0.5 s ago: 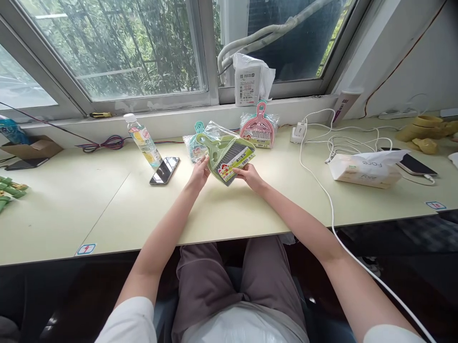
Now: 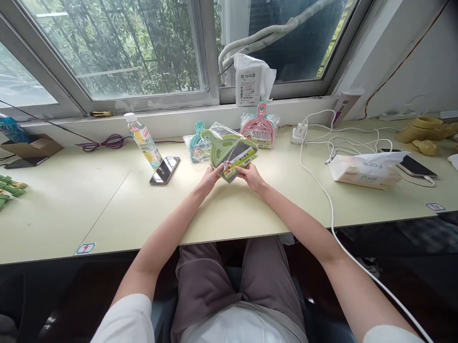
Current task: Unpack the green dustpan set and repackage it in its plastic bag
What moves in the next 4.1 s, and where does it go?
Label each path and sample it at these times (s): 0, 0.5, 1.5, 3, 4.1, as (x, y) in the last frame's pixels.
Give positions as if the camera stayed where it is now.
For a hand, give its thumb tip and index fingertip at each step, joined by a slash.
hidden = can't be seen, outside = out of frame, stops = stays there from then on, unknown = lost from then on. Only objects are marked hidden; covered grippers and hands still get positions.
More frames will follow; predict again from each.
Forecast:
green dustpan and brush set: (231, 154) (230, 154) (235, 156) (238, 152) (220, 169)
clear plastic bag: (222, 139) (222, 139) (229, 139) (226, 145) (213, 166)
left hand: (225, 164)/(226, 159) (231, 167)/(222, 152) (234, 176)/(227, 157) (233, 171)/(239, 168) (205, 156)/(214, 156)
right hand: (233, 166)/(234, 163) (232, 165)/(233, 163) (247, 156)/(247, 156) (242, 161)/(246, 158) (230, 173)/(230, 168)

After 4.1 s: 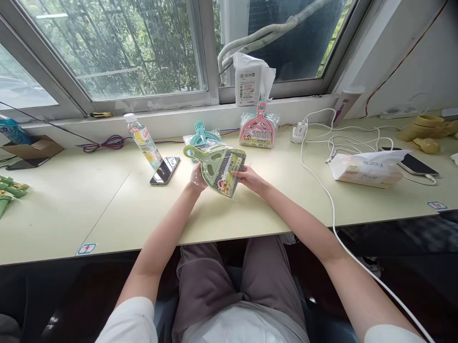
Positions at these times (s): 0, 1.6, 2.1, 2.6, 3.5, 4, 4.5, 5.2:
green dustpan and brush set: (220, 169) (224, 161) (215, 174) (223, 161) (235, 155) stops
clear plastic bag: (213, 166) (214, 162) (211, 176) (222, 158) (236, 152) (237, 151) (235, 154) (235, 156)
left hand: (206, 156)/(214, 156) (180, 149)/(203, 142) (202, 154)/(219, 151) (227, 168)/(228, 162) (232, 173)/(232, 168) (226, 164)/(229, 161) (226, 168)/(224, 162) (226, 169)/(224, 159)
right hand: (230, 173)/(230, 168) (232, 167)/(232, 163) (227, 179)/(224, 172) (232, 169)/(232, 164) (240, 162)/(243, 156) (241, 161)/(244, 157) (239, 162)/(242, 159) (250, 154)/(246, 158)

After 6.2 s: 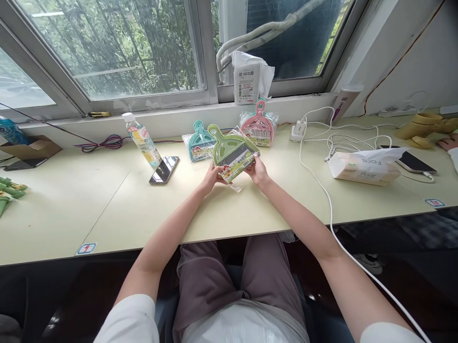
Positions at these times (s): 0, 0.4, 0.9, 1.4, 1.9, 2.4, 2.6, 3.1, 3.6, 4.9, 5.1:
green dustpan and brush set: (233, 154) (233, 154) (233, 154) (233, 155) (234, 156) (230, 154) (231, 155) (231, 155) (219, 154) (223, 156) (225, 159)
clear plastic bag: (234, 159) (234, 159) (234, 159) (234, 159) (234, 161) (231, 158) (232, 159) (232, 157) (221, 156) (223, 156) (225, 159)
left hand: (225, 168)/(223, 160) (224, 168)/(223, 160) (224, 168)/(222, 160) (224, 168)/(223, 161) (231, 173)/(226, 162) (227, 171)/(223, 161) (228, 171)/(224, 161) (226, 170)/(222, 161) (212, 165)/(212, 162) (214, 168)/(220, 165) (217, 170)/(223, 168)
right hand: (253, 154)/(249, 157) (253, 155)/(248, 156) (247, 155)/(246, 156) (247, 155)/(247, 157) (248, 156)/(247, 157) (237, 165)/(240, 158) (237, 164)/(240, 158) (237, 162)/(241, 158) (255, 157)/(255, 143) (245, 155)/(243, 155) (246, 156)/(245, 158)

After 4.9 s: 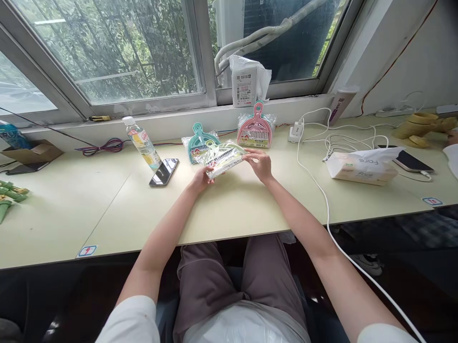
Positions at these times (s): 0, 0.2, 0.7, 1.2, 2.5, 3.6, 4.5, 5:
left hand: (213, 169)/(219, 166) (216, 171)/(222, 169) (218, 173)/(224, 169) (220, 174)/(223, 167) (222, 166)/(219, 167) (222, 168)/(212, 160) (216, 164)/(211, 161) (221, 166)/(213, 161)
right hand: (244, 156)/(241, 157) (245, 157)/(244, 159) (244, 160)/(244, 159) (243, 162)/(244, 153) (246, 162)/(247, 156) (239, 164)/(246, 153) (239, 163)/(242, 159) (235, 164)/(243, 156)

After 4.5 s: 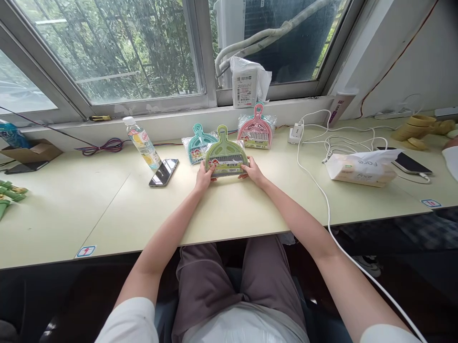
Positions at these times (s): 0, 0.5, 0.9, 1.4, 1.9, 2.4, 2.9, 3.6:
green dustpan and brush set: (225, 156) (227, 156) (227, 157) (227, 158) (227, 159) (228, 159) (213, 152) (208, 144)
clear plastic bag: (225, 156) (227, 156) (227, 157) (227, 158) (227, 159) (228, 159) (213, 152) (208, 144)
left hand: (216, 165)/(211, 161) (221, 167)/(213, 162) (216, 164)/(213, 163) (215, 163)/(215, 163) (214, 163)/(215, 163) (218, 170)/(218, 164) (200, 166)/(198, 159) (195, 159)/(192, 157)
right hand: (239, 164)/(242, 160) (235, 165)/(243, 157) (238, 162)/(242, 159) (240, 162)/(242, 159) (242, 162)/(243, 160) (242, 161)/(244, 159) (241, 161)/(239, 158) (236, 169)/(232, 165)

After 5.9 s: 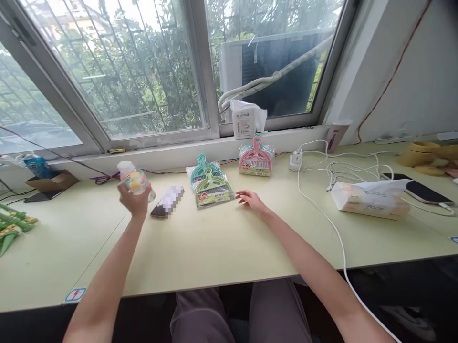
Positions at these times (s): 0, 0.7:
drink bottle with colorful label: (135, 182) (224, 294)
left hand: (153, 183)/(134, 179) (218, 304)/(219, 267)
right hand: (242, 195)/(237, 193) (220, 296)/(245, 286)

